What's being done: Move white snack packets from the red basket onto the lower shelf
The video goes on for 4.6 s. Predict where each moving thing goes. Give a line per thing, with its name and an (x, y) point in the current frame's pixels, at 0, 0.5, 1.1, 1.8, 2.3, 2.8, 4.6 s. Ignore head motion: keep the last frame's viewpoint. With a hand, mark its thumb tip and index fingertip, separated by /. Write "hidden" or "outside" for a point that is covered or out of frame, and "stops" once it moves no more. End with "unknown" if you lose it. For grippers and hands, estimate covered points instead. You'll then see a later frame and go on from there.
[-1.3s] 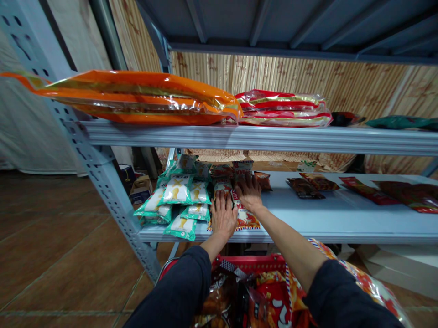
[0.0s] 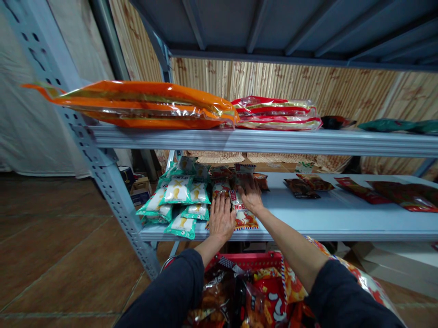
pair of white snack packets with striped edges: (294, 278) (294, 278) (294, 278) (294, 278) (338, 283) (349, 249) (256, 298)
left hand: (234, 212)/(230, 198) (224, 219)/(226, 207) (246, 270)/(255, 267) outside outside/(306, 307) unknown
right hand: (241, 188)/(243, 178) (254, 183)/(254, 175) (272, 212)/(268, 199) (383, 285)/(370, 264) (392, 294)/(386, 308) (431, 249)/(413, 238) (298, 292)/(274, 268)

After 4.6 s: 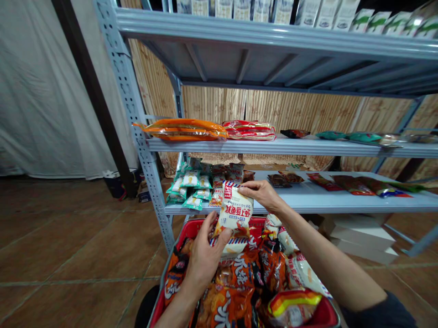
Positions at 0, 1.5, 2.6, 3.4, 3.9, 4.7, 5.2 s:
pair of white snack packets with striped edges: (234, 215) (231, 224) (238, 212) (240, 213) (241, 213) (244, 218) (244, 216)
left hand: (226, 232)/(216, 212) (228, 221)/(228, 209) (236, 212)/(235, 202) (236, 215)/(236, 204) (240, 216)/(238, 206) (243, 215)/(242, 206) (243, 213)/(243, 207)
right hand: (240, 191)/(237, 191) (242, 200)/(236, 192) (248, 189)/(246, 186) (248, 187)/(249, 186) (248, 189)/(245, 188) (249, 190)/(247, 192) (249, 189)/(247, 192)

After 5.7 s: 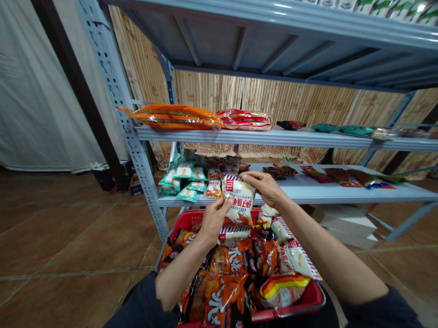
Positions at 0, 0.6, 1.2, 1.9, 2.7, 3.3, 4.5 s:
pair of white snack packets with striped edges: (237, 208) (235, 205) (232, 203) (230, 201) (228, 200) (233, 204) (235, 216)
left hand: (233, 201)/(236, 202) (230, 203)/(231, 194) (227, 199)/(229, 191) (224, 196)/(227, 190) (224, 199)/(225, 191) (224, 204)/(230, 201) (218, 192)/(221, 193)
right hand: (244, 179)/(241, 177) (243, 182)/(241, 181) (241, 189)/(238, 182) (239, 197)/(233, 189) (238, 196)/(233, 186) (239, 191)/(236, 186) (242, 219)/(234, 206)

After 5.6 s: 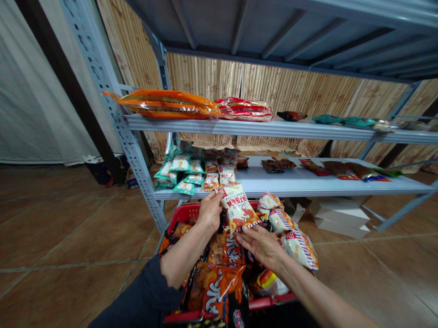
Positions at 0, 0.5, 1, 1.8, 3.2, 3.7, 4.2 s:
pair of white snack packets with striped edges: (238, 209) (238, 212) (234, 212) (235, 216) (244, 220) (243, 202) (237, 205)
left hand: (227, 191)/(225, 192) (225, 194)/(224, 195) (222, 195)/(221, 195) (226, 196)/(227, 195) (239, 209)/(240, 201) (233, 206)/(230, 195) (235, 199)/(237, 191)
right hand: (245, 228)/(247, 227) (247, 231)/(247, 228) (250, 221)/(245, 213) (250, 232)/(246, 220) (252, 199)/(245, 196) (250, 194)/(249, 182) (235, 196)/(233, 183)

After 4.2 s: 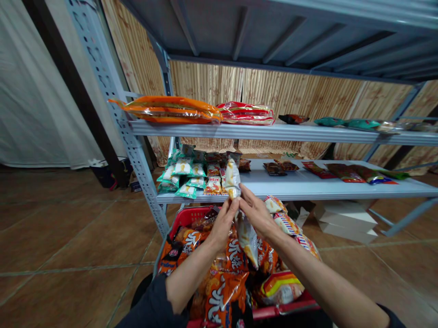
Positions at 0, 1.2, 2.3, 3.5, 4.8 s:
left hand: (237, 203)/(239, 195) (231, 205)/(238, 205) (229, 200)/(233, 200) (227, 194)/(234, 194) (239, 206)/(242, 202)
right hand: (237, 200)/(235, 187) (251, 172)/(250, 174) (246, 202)/(244, 196) (254, 241)/(248, 222) (252, 174)/(251, 176)

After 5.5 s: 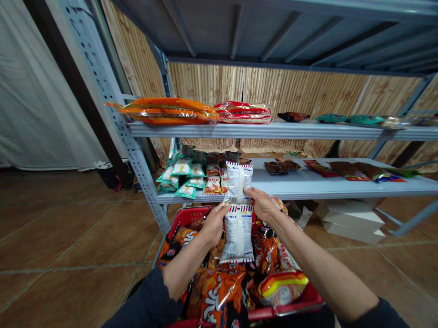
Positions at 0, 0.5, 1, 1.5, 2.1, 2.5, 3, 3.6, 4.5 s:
pair of white snack packets with striped edges: (238, 210) (236, 206) (233, 204) (235, 202) (231, 203) (221, 201) (226, 202) (220, 201) (220, 197)
left hand: (232, 205)/(235, 201) (229, 200)/(234, 200) (222, 195)/(228, 194) (224, 192)/(230, 194) (222, 193)/(227, 193) (212, 192)/(217, 192) (217, 194)/(222, 193) (213, 193)/(218, 193) (212, 194)/(216, 194)
right hand: (244, 189)/(242, 189) (242, 188)/(240, 188) (240, 191)/(238, 190) (242, 204)/(239, 200) (239, 205)/(236, 202) (229, 204)/(232, 198) (237, 209)/(240, 197) (232, 221)/(230, 210) (237, 239)/(235, 206)

